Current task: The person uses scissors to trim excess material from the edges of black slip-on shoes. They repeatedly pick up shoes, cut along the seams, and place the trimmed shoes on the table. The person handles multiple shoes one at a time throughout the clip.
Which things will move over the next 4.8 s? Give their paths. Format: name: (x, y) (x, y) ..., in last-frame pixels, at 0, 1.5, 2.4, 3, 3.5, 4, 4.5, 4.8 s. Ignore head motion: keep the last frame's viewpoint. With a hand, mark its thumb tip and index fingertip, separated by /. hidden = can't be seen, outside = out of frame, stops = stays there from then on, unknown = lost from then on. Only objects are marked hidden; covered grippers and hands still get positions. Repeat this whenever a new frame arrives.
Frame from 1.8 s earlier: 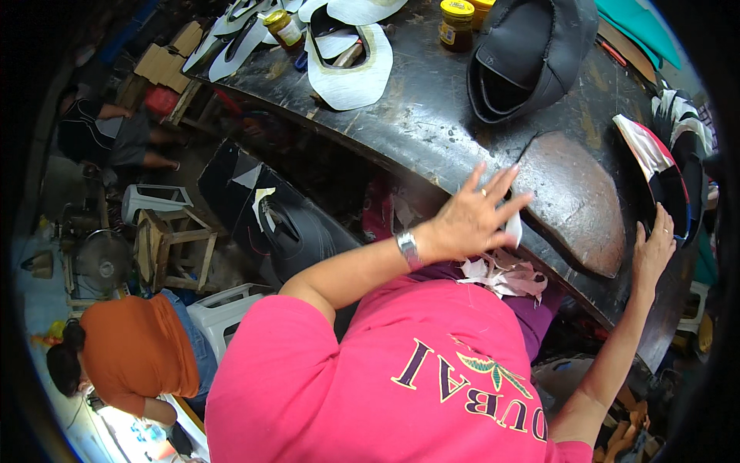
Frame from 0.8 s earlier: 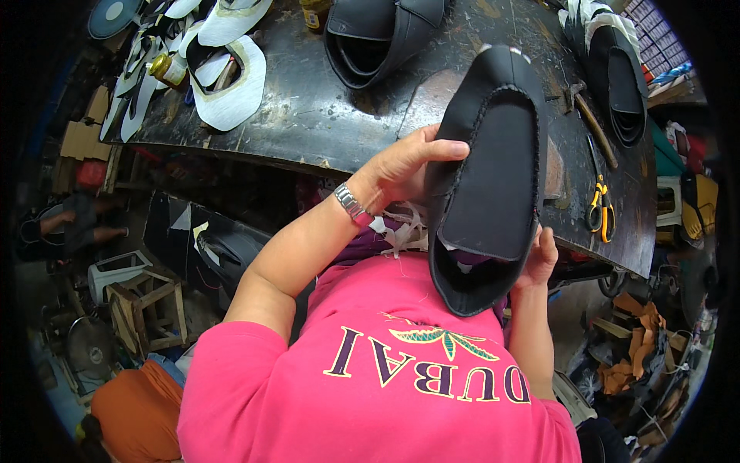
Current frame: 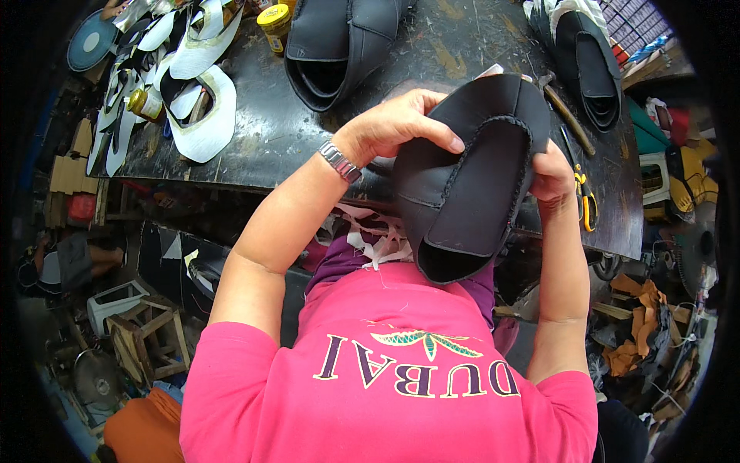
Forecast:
yellow and black scissors: (580, 183) (580, 183) (579, 181) (579, 186) (514, 197) (491, 185) (492, 191) (485, 210)
black slip-on shoe upper: (474, 176) (447, 173) (440, 180) (411, 179) (404, 172) (397, 174) (389, 186) (373, 188)
left hand: (455, 143)/(470, 124) (443, 118)/(446, 118) (437, 112)/(444, 96) (414, 102)/(424, 70) (413, 92)/(429, 70) (418, 92)/(435, 74) (424, 115)/(447, 97) (413, 120)/(436, 103)
right hand: (540, 154)/(513, 126) (486, 140)/(487, 92) (577, 202)/(588, 200) (585, 217)/(591, 208) (520, 236)/(505, 207) (498, 219)/(483, 198) (503, 228)/(491, 210) (497, 245)/(484, 222)

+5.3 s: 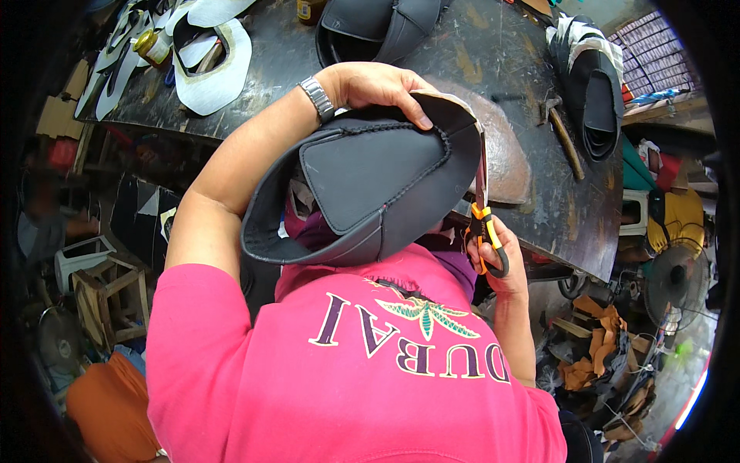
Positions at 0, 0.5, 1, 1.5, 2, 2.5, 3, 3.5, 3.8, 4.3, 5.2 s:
yellow and black scissors: (481, 213) (533, 176) (536, 161) (533, 182) (485, 252) (483, 245) (474, 255) (474, 245) (474, 245) (468, 239) (474, 219)
black slip-on shoe upper: (368, 179) (369, 177) (406, 130) (397, 132) (410, 135) (405, 146) (394, 145) (393, 145) (386, 146) (377, 148) (356, 162)
left hand: (428, 128)/(449, 122) (448, 157)/(464, 153) (457, 258)/(464, 225) (459, 192)/(473, 193) (461, 199)/(478, 192) (464, 201)/(481, 195) (448, 204)/(464, 196) (442, 208)/(460, 200) (427, 211)/(444, 201) (415, 215)/(428, 203) (297, 171)/(320, 138)
right hand: (479, 245)/(477, 231) (496, 206)/(514, 172) (496, 167)/(516, 166) (491, 187)/(513, 180) (487, 278)/(468, 267) (476, 266)/(463, 260) (479, 278)/(463, 274) (478, 270)/(464, 268) (480, 267)/(460, 272) (474, 256)/(448, 265) (474, 235)/(461, 242)

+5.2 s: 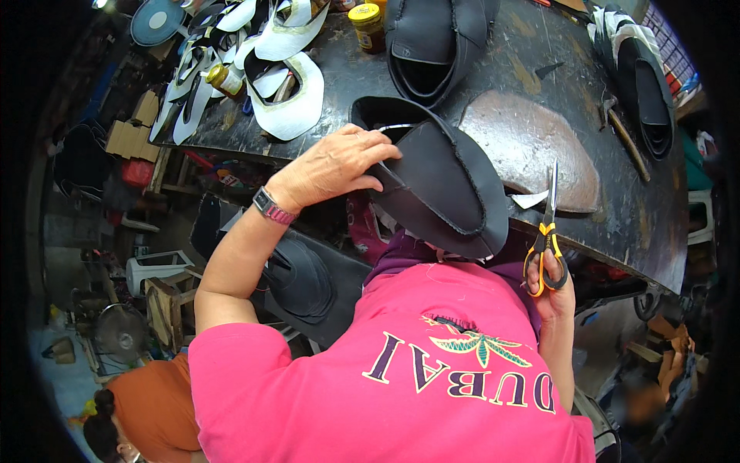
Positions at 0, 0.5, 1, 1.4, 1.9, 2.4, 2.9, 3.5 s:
yellow and black scissors: (547, 228) (543, 231) (613, 218) (629, 205) (626, 196) stops
black slip-on shoe upper: (434, 179) (386, 58) (425, 34) (424, 26) (405, 19) (396, 40) stops
black slip-on shoe upper: (645, 97) (645, 97) (645, 97) (645, 97) (646, 79) (649, 79) (651, 90) (636, 54)
left hand: (379, 189)/(398, 157) (413, 126)/(402, 110) (459, 75)/(445, 66) (450, 87)/(446, 39) (426, 75)/(407, 27) (535, 185)/(544, 175) (539, 171)/(547, 165) (542, 147)/(551, 155)
right hand: (549, 248)/(538, 256) (547, 249)/(538, 258) (602, 242)/(610, 251) (626, 235)/(640, 230) (642, 149)/(649, 142) (653, 142)/(657, 138) (645, 140)/(649, 138) (664, 157)/(668, 151)

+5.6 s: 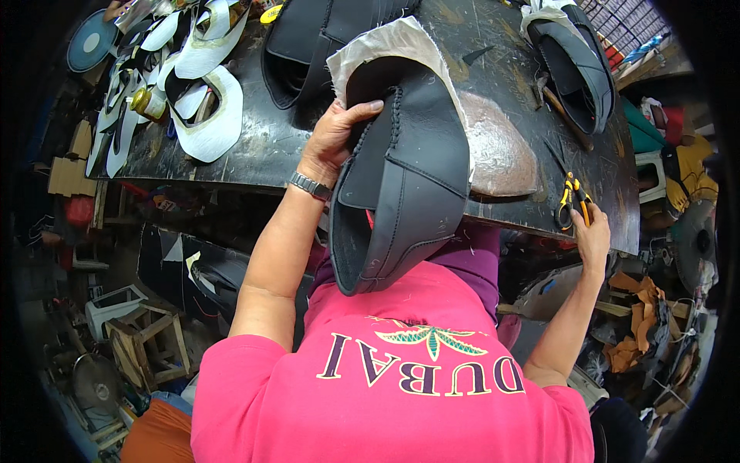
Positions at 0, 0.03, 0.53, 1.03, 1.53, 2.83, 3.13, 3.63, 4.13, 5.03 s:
yellow and black scissors: (571, 186) (571, 187) (566, 188) (489, 220) (493, 222) (496, 215) (493, 217) (496, 217) (498, 219) (490, 228)
black slip-on shoe upper: (400, 168) (400, 169) (414, 160) (421, 160) (423, 159) (427, 174) (422, 179) (408, 189) (399, 199) (386, 211)
left hand: (376, 104)/(380, 81) (375, 106)/(379, 83) (380, 98)/(383, 78) (382, 100)/(379, 72) (384, 100)/(380, 71) (408, 108)/(416, 83) (416, 114)/(423, 88) (429, 130)/(437, 109) (433, 152)/(449, 133) (425, 183)/(435, 174)
right hand: (578, 209)/(590, 200) (578, 212)/(590, 204) (562, 224)/(562, 209) (486, 259)/(465, 227) (487, 260)/(474, 233) (495, 252)/(478, 226) (493, 249)/(479, 231) (499, 251)/(485, 231) (504, 255)/(488, 235) (505, 265)/(482, 239)

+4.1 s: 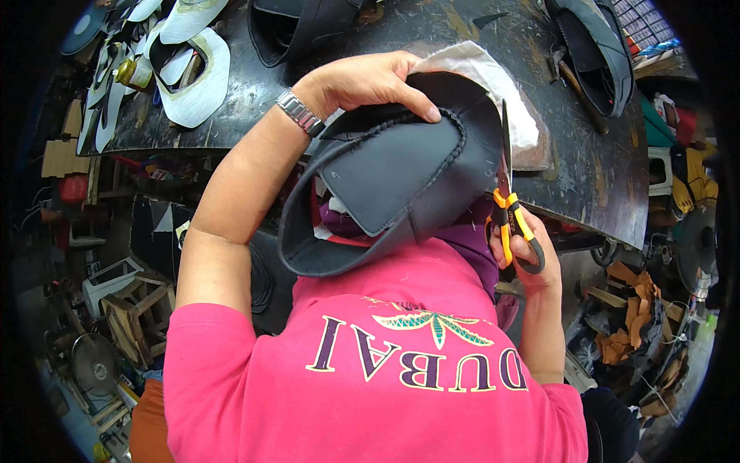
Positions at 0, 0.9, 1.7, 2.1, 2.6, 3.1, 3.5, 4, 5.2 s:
yellow and black scissors: (506, 201) (496, 210) (518, 231) (508, 216) (503, 205) (495, 209) (496, 214) (486, 202) (484, 188)
black slip-on shoe upper: (395, 171) (380, 185) (377, 151) (408, 93) (407, 118) (396, 120) (397, 122) (386, 131) (388, 143)
left hand: (437, 121)/(456, 101) (426, 155)/(437, 145) (440, 154)/(463, 134) (469, 150)/(483, 136) (446, 194)/(488, 156) (437, 187)/(469, 160) (436, 191)/(471, 162) (422, 208)/(463, 184) (402, 252)/(445, 222)
right hand: (510, 242)/(493, 217) (511, 255)/(486, 221) (519, 271)/(517, 249) (524, 235)/(500, 238) (517, 221)/(493, 233) (522, 230)/(481, 239) (519, 233)/(491, 249) (512, 221)/(481, 235) (497, 206)/(482, 217)

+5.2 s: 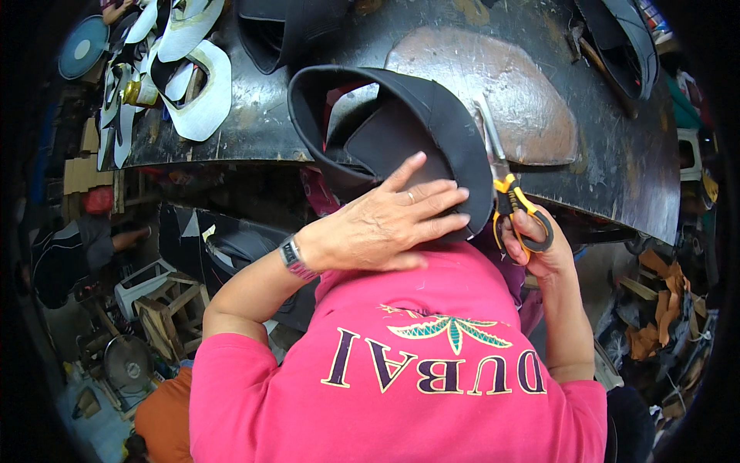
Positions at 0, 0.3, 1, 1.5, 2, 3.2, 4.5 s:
yellow and black scissors: (505, 185) (562, 175) (492, 152) (503, 149) (511, 157) (639, 173) (639, 173)
black slip-on shoe upper: (395, 145) (406, 165) (370, 190) (356, 193) (278, 36) outside outside
black slip-on shoe upper: (621, 46) (621, 46) (621, 46) (621, 46) (621, 46) (621, 46) (468, 146)
left hand: (420, 256)/(464, 225) (375, 88)/(405, 66) (350, 159)/(378, 136) (330, 150)/(362, 133) (252, 86)/(231, 62) (367, 73)/(311, 20) (447, 111)/(476, 57)
right hand: (519, 206)/(505, 216) (547, 201)/(550, 198) (496, 198)/(532, 175) (518, 185)/(540, 170) (506, 191)/(526, 187) (640, 122)/(662, 121) (527, 163)/(493, 120)

